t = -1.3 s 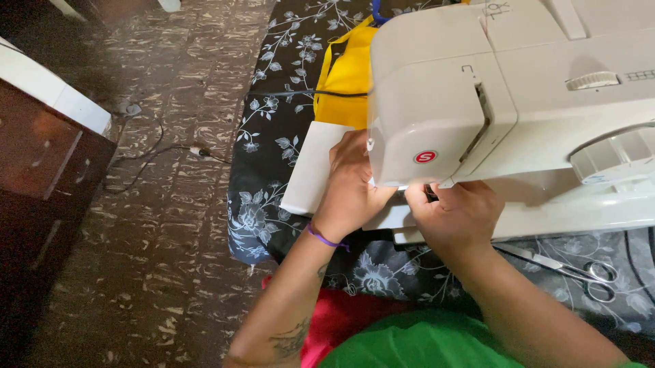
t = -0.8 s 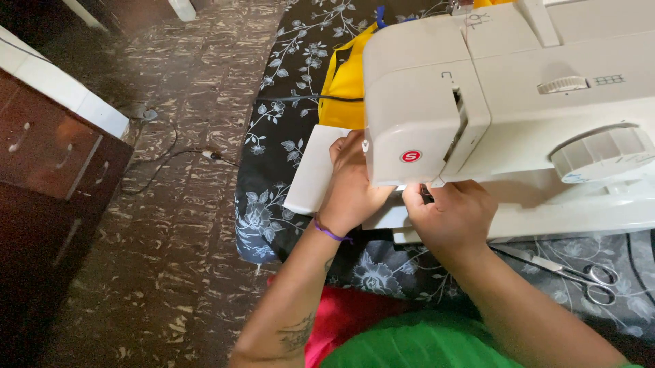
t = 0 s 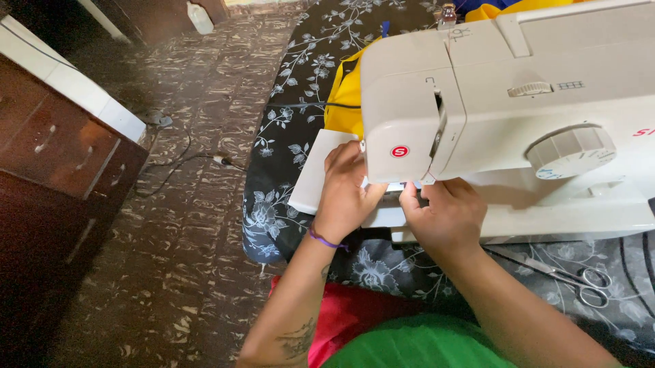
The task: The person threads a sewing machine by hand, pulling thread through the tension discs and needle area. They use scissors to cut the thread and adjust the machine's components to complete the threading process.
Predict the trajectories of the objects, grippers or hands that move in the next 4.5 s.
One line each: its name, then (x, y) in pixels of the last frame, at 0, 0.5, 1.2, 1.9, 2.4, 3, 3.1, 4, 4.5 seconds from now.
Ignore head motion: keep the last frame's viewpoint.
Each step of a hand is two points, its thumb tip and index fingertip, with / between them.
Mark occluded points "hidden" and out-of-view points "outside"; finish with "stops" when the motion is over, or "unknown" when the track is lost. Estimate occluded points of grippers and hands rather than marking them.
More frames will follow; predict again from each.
thin dark sewing thread: (399, 185) (393, 191) (383, 195) (394, 199) (392, 203) (385, 208) (384, 205) (404, 200) (391, 181)
left hand: (388, 173)/(386, 165) (376, 192)/(379, 188) (351, 192)/(348, 192) (373, 203)/(373, 204) (374, 212)/(374, 213) (372, 220)/(373, 219) (367, 217)/(370, 215) (402, 211)/(398, 212) (374, 162)/(365, 173)
right hand: (411, 179)/(423, 192) (418, 199)/(414, 198) (408, 211)/(406, 195) (414, 222)/(411, 216) (420, 215)/(412, 205) (417, 231)/(405, 223) (418, 226)/(413, 214) (425, 241)/(409, 203) (422, 242)/(418, 200)

